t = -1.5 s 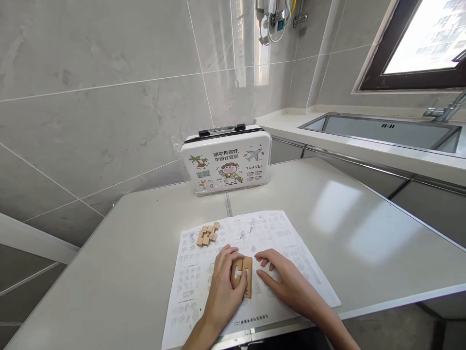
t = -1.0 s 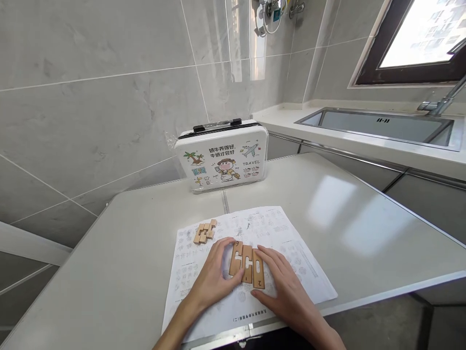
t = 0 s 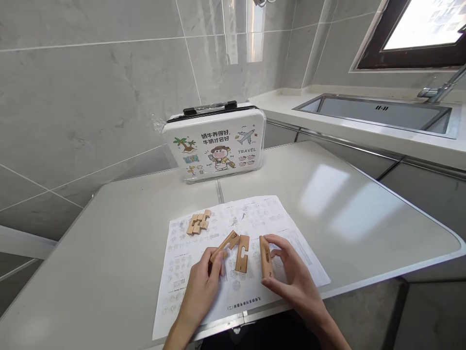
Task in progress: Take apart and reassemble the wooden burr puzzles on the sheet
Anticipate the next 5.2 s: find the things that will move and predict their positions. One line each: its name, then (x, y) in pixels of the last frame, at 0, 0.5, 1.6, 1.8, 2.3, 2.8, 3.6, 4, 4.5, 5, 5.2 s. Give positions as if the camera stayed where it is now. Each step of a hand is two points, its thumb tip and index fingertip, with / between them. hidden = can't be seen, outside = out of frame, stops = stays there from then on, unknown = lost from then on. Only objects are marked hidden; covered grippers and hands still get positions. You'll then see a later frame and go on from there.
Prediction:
dark wooden notched slat marked 3: (224, 246) (246, 272) (243, 283) (243, 284) (240, 286) (253, 287) (258, 293) (229, 265) (220, 248) (218, 247) (215, 247)
dark wooden slat with C-shaped notch: (242, 254) (242, 254) (242, 254) (242, 254) (242, 254) (242, 254) (242, 254) (242, 254) (243, 258) (238, 263) (236, 263)
dark wooden slotted slat marked 2: (266, 260) (265, 258) (252, 281) (252, 283) (252, 287) (242, 296) (242, 302) (221, 279) (218, 261) stops
left hand: (224, 253)/(226, 264) (236, 274)/(242, 289) (233, 276)/(232, 300) (232, 278)/(230, 301) (229, 276)/(230, 300) (234, 278)/(235, 302) (236, 281)/(239, 302) (214, 268)/(226, 275) (218, 268)/(226, 270) (220, 269)/(225, 264) (218, 269)/(224, 262)
right hand: (263, 277)/(266, 240) (282, 264)/(262, 242) (256, 320)/(255, 264) (254, 323)/(253, 264) (252, 330)/(248, 270) (243, 338)/(241, 276) (242, 346)/(242, 274) (253, 283)/(252, 252) (242, 271)/(241, 240) (237, 280)/(242, 250) (234, 281)/(239, 251)

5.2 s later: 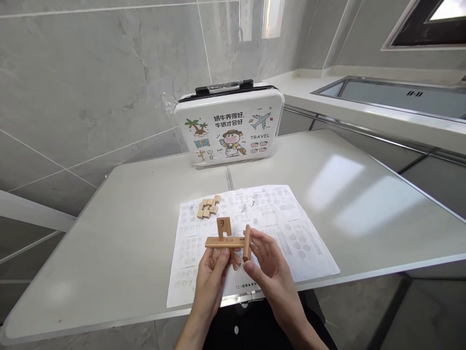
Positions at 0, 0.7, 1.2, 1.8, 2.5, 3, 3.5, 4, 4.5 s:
dark wooden notched slat marked 3: (224, 228) (240, 234) (243, 241) (279, 208) (281, 188) (283, 186) (284, 184) (284, 187) (284, 190)
dark wooden slat with C-shaped notch: (247, 243) (249, 247) (248, 257) (279, 219) (285, 194) (286, 191) (281, 192) (279, 192) (276, 193)
dark wooden slotted slat marked 2: (225, 243) (239, 249) (251, 253) (283, 217) (287, 193) (288, 190) stops
left hand: (228, 248)/(233, 243) (246, 255)/(252, 255) (255, 269)/(254, 282) (255, 265)/(262, 262) (256, 267)/(262, 265) (256, 266)/(262, 265) (257, 266)/(262, 266) (256, 264)/(261, 268) (223, 219)/(219, 194)
right hand: (245, 259)/(249, 233) (250, 261)/(250, 240) (248, 268)/(253, 245) (278, 224)/(286, 211) (277, 198)/(291, 189) (279, 193)/(293, 187) (282, 190)/(294, 182) (271, 187)/(267, 187) (237, 205)/(235, 207)

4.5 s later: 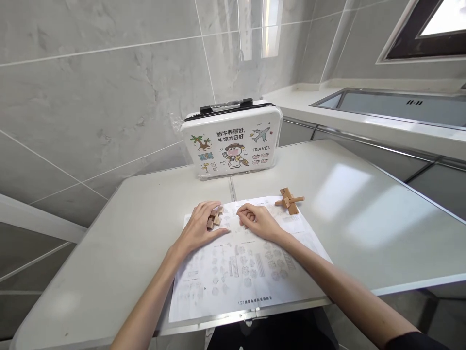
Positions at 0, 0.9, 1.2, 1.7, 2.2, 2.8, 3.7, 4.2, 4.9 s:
pale wooden notched block: (218, 219) (230, 227) (230, 229) (231, 229) (236, 205) (237, 207) (229, 218) stops
pale wooden notched block: (210, 223) (221, 229) (217, 230) (216, 229) (224, 221) (226, 220) (226, 225) (227, 227) (227, 228)
pale wooden notched block: (213, 221) (225, 228) (222, 229) (221, 232) (224, 239) stops
left hand: (227, 231)/(223, 205) (241, 244)/(236, 216) (234, 253)/(230, 218) (227, 249)/(223, 221) (231, 236)/(226, 213) (236, 235)/(229, 212) (236, 237)/(230, 213) (237, 239)/(230, 213) (238, 241)/(231, 216)
right hand: (240, 216)/(239, 218) (239, 214)/(239, 218) (237, 223)/(237, 225) (232, 239)/(234, 234) (240, 209)/(240, 209) (245, 206)/(242, 205) (235, 222)/(234, 215) (234, 225)/(230, 218) (234, 224)/(231, 219)

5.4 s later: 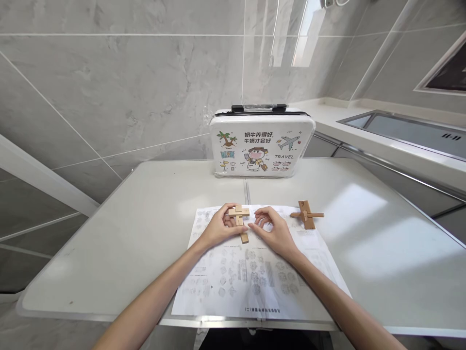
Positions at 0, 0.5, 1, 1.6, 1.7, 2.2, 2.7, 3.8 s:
pale wooden notched block: (239, 212) (234, 207) (235, 206) (236, 208) (236, 208) (240, 211) (244, 217) (247, 222)
pale wooden notched block: (239, 219) (234, 214) (235, 213) (236, 215) (236, 214) (240, 219) (244, 226) (245, 229)
pale wooden notched block: (245, 236) (244, 235) (249, 218) (252, 220) (252, 220) (254, 221) (251, 225) (250, 226)
left hand: (249, 230)/(240, 209) (244, 220)/(234, 203) (245, 222)/(235, 202) (246, 224)/(237, 203) (246, 225)/(237, 203) (250, 230)/(242, 206) (253, 238)/(246, 210) (255, 244)/(250, 216)
right hand: (250, 224)/(255, 216) (243, 248)/(247, 237) (250, 227)/(250, 225) (253, 228)/(251, 215) (254, 228)/(251, 214) (254, 228)/(248, 210) (253, 229)/(245, 220) (250, 233)/(251, 221)

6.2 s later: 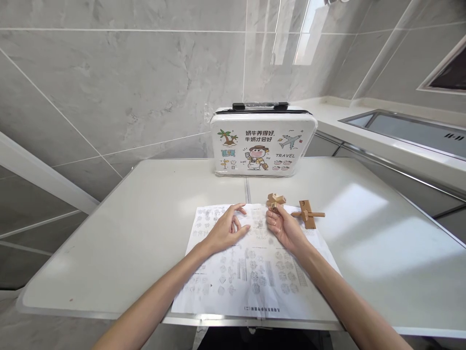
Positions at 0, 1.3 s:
pale wooden notched block: (276, 201) (290, 202)
pale wooden notched block: (272, 202) (286, 201)
pale wooden notched block: (275, 205) (288, 206)
right hand: (274, 202)/(274, 209) (288, 201)/(286, 207)

